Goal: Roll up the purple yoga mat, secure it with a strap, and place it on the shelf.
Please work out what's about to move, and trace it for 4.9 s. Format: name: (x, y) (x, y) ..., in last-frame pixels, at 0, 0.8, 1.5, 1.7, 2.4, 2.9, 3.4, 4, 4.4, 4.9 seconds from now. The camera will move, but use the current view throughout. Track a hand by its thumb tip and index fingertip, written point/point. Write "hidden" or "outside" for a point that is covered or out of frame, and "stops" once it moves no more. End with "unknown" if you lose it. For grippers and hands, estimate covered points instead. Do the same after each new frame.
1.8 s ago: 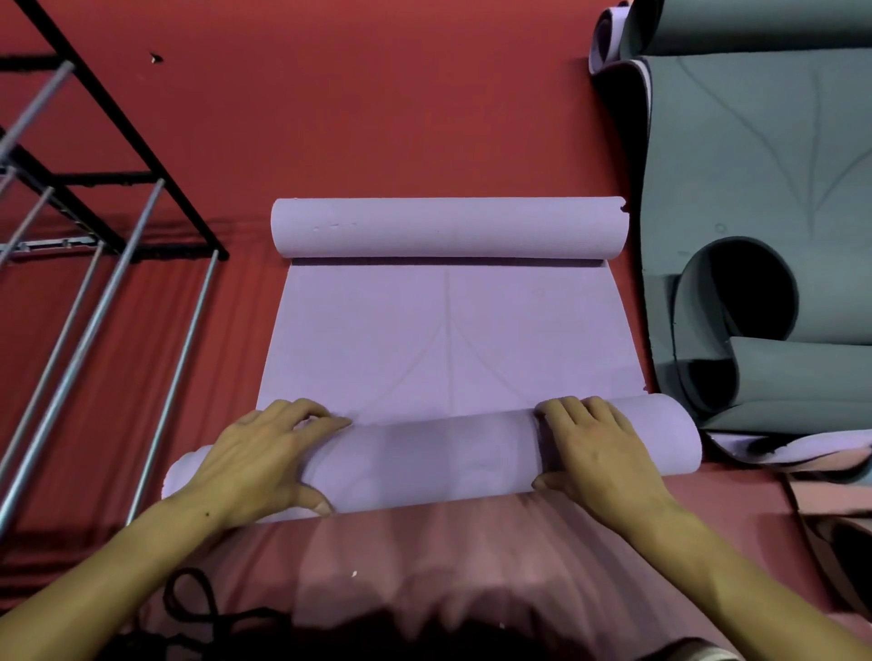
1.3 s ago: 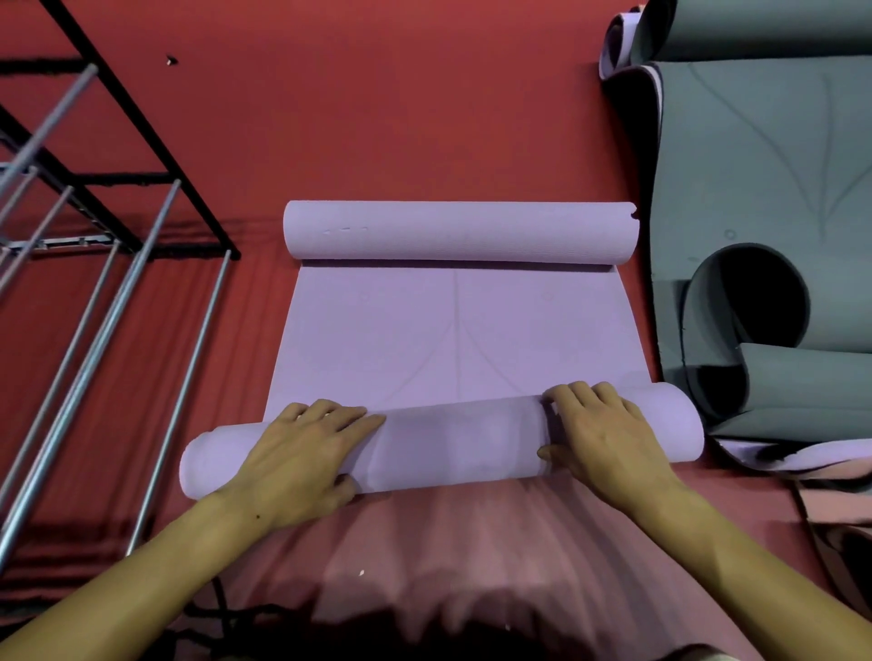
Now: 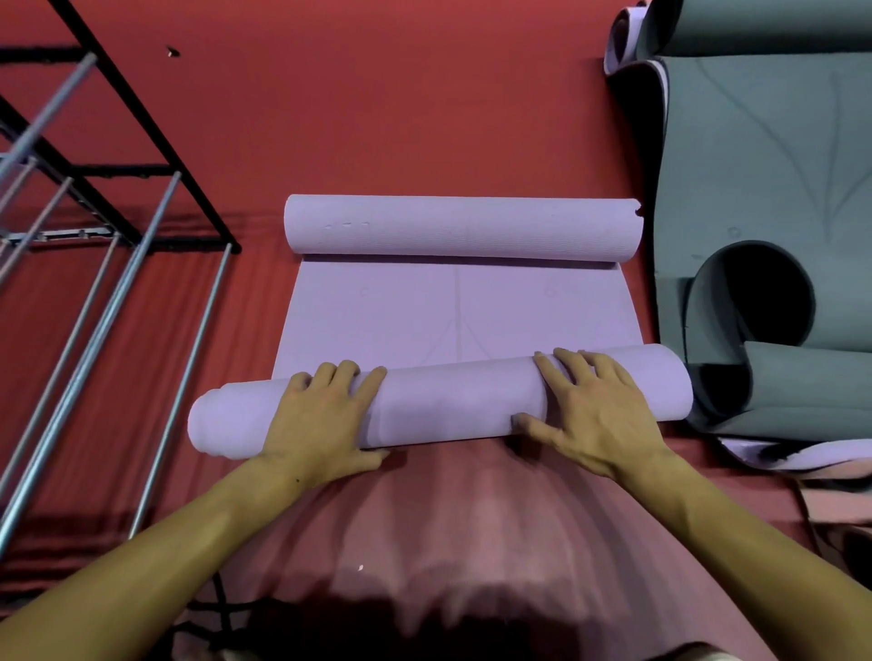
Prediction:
purple yoga mat: (454, 343) (453, 344) (454, 379) (453, 380) (453, 366) (453, 366) (457, 424) (456, 409) (458, 388) (451, 416)
left hand: (390, 449)/(373, 375) (364, 452)/(359, 382) (359, 494)/(367, 406) (357, 488)/(364, 410) (371, 452)/(357, 385) (360, 467)/(359, 391) (354, 524)/(389, 448) (376, 519)/(375, 408) (388, 473)/(391, 373) (380, 510)/(388, 439)
right hand: (516, 413)/(544, 356) (533, 439)/(551, 357) (533, 471)/(550, 392) (531, 458)/(553, 386) (524, 437)/(554, 375) (530, 453)/(550, 377) (541, 499)/(546, 416) (515, 421)/(540, 406) (532, 478)/(541, 389) (551, 479)/(543, 400)

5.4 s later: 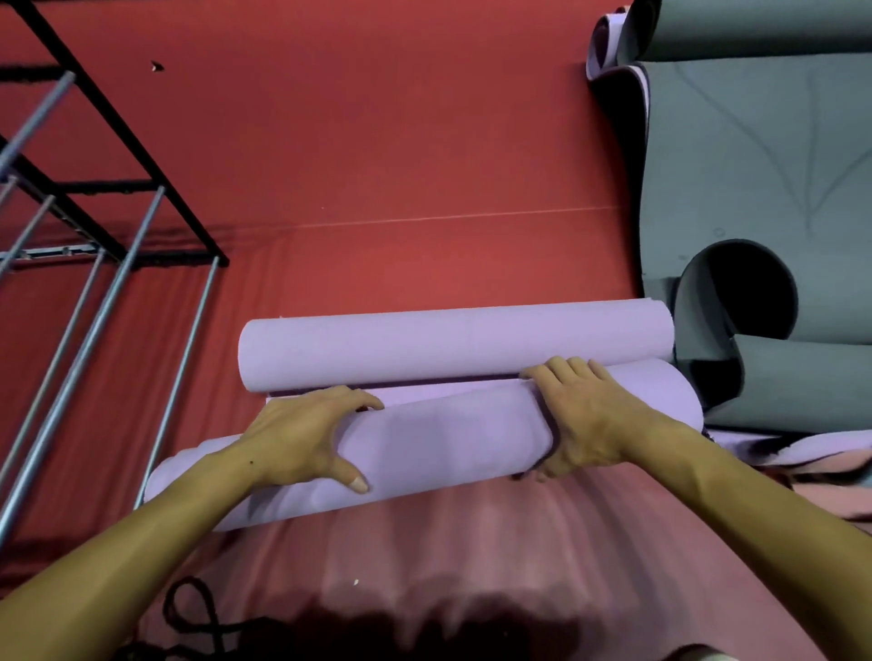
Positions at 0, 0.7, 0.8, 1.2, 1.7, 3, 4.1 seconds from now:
purple yoga mat: (443, 416) (438, 414) (439, 411) (440, 396) (437, 388) (438, 367) (440, 404)
left hand: (373, 487)/(384, 403) (376, 466)/(390, 400) (392, 481)/(388, 397) (398, 475)/(398, 389) (397, 453)/(394, 354) (395, 432)/(388, 351) (384, 473)/(401, 389)
right hand: (532, 482)/(523, 379) (523, 479)/(515, 388) (521, 470)/(518, 380) (516, 448)/(521, 368) (516, 448)/(522, 365) (512, 429)/(523, 322) (530, 470)/(531, 377)

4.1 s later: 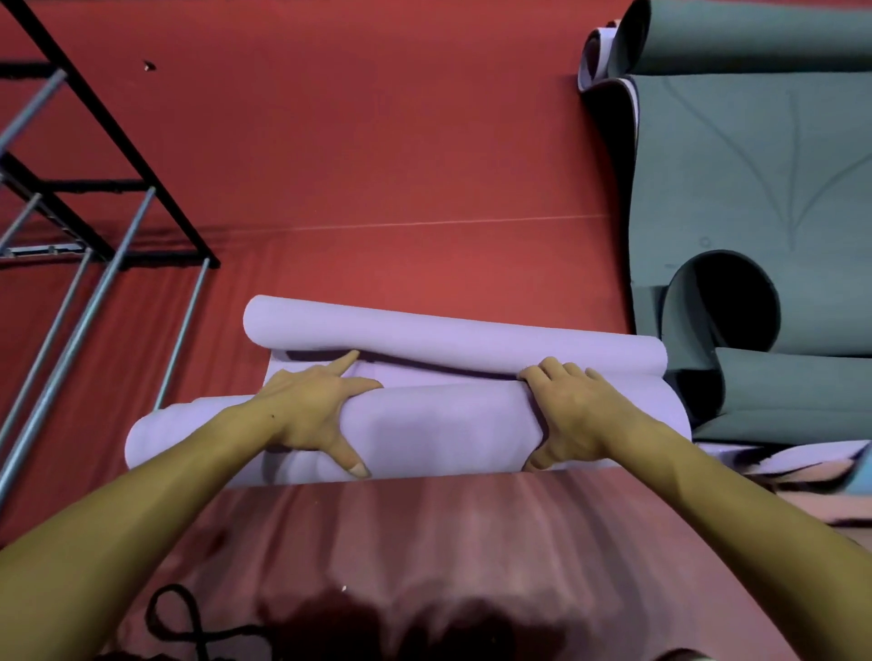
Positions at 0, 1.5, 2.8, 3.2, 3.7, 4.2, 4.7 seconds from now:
purple yoga mat: (431, 409) (428, 372) (417, 426) (414, 391) (413, 365) (480, 223) hidden
left hand: (374, 478)/(392, 393) (391, 400)/(389, 332) (355, 490)/(373, 409) (413, 437)/(374, 364) (413, 413)/(399, 319) (439, 352)/(380, 229) unknown
right hand: (520, 475)/(521, 383) (507, 437)/(520, 334) (518, 465)/(518, 374) (521, 369)/(553, 359) (520, 393)/(539, 408) (570, 166)/(611, 185) unknown

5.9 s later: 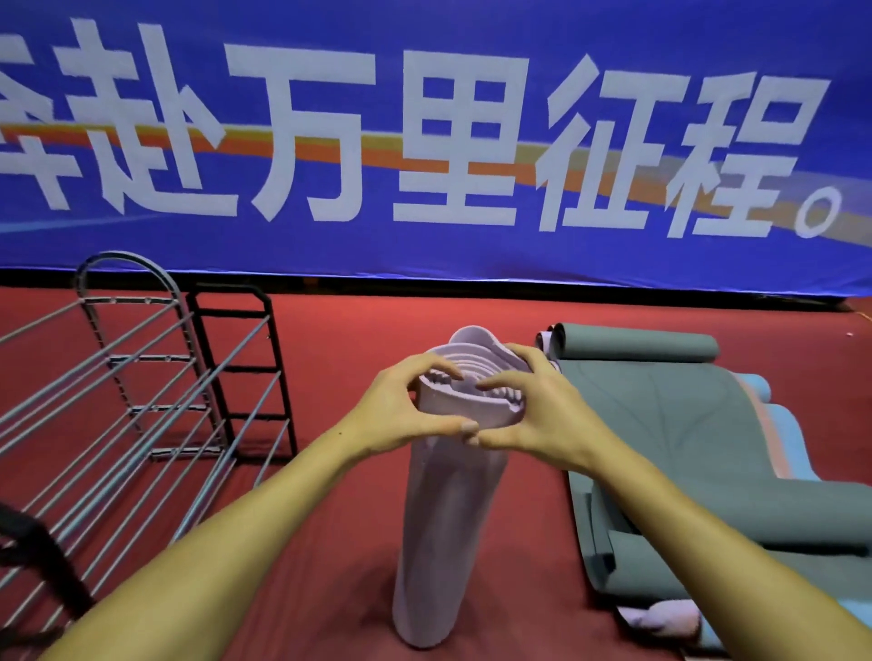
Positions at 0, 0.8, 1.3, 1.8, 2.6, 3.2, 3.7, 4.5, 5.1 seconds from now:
purple yoga mat: (451, 491) (452, 419) (402, 486) (330, 532) (345, 516) (413, 467) (446, 509) (437, 493) (435, 499)
black elastic strap: outside outside outside outside outside (436, 392) (444, 390) (441, 383) (436, 399)
left hand: (473, 425)/(466, 371) (463, 430)/(440, 322) (384, 481)/(396, 427) (270, 597)/(253, 615) (263, 647)/(248, 653) (430, 397)/(420, 387) (440, 464)/(404, 413) (416, 403)/(376, 409) (422, 419)/(378, 430)
right hand: (470, 447)/(468, 380) (481, 427)/(508, 330) (407, 467)/(429, 434) (311, 568)/(342, 525) (326, 583)/(345, 542) (427, 438)/(437, 378) (476, 401)/(520, 407) (483, 371)/(506, 412) (460, 423)/(448, 402)

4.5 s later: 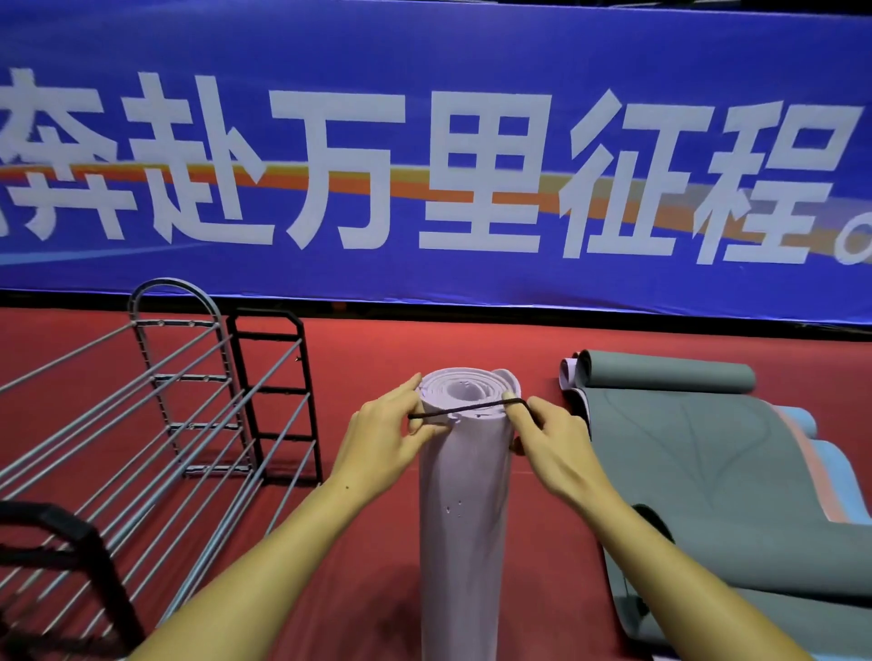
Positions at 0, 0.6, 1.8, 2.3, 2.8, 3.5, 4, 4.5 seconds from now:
purple yoga mat: (463, 518) (461, 523) (459, 517) (455, 480) (441, 479) (477, 391) (257, 156) outside
black elastic strap: (467, 408) (463, 423) (466, 454) (455, 505) (443, 509) (473, 432) (265, 257) outside
left hand: (443, 426)/(405, 431) (449, 442)/(406, 452) (449, 456)/(417, 471) (438, 515)/(412, 525) (441, 534)/(412, 502) (472, 453)/(441, 410) (283, 325)/(252, 253) (48, 263)/outside
right hand: (509, 397)/(532, 438) (486, 447)/(475, 426) (495, 447)/(497, 464) (498, 503)/(505, 526) (476, 532)/(484, 502) (446, 525)/(498, 468) (294, 376)/(334, 289) outside/(65, 53)

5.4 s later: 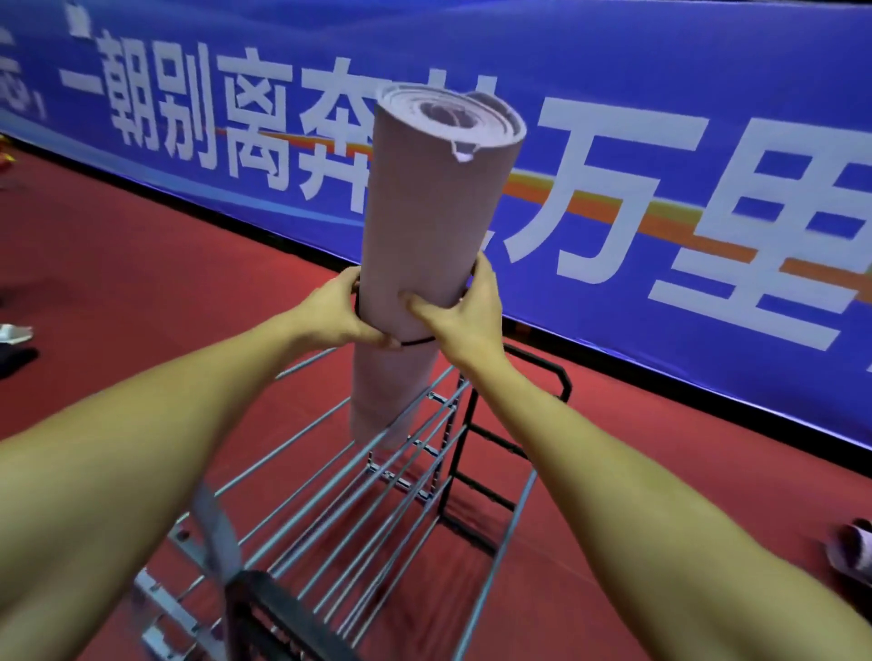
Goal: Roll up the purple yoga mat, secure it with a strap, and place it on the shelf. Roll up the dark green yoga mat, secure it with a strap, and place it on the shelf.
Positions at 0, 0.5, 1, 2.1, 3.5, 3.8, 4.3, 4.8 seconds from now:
purple yoga mat: (417, 273) (396, 364) (423, 394) (704, 565) hidden hidden hidden hidden
black elastic strap: (411, 341) (386, 401) (414, 428) hidden hidden hidden hidden hidden
left hand: (395, 349)/(387, 286) (391, 392)/(371, 348) (420, 371)/(407, 333) outside outside outside outside outside
right hand: (401, 295)/(454, 248) (397, 321)/(446, 285) (432, 363)/(461, 327) outside outside outside outside outside

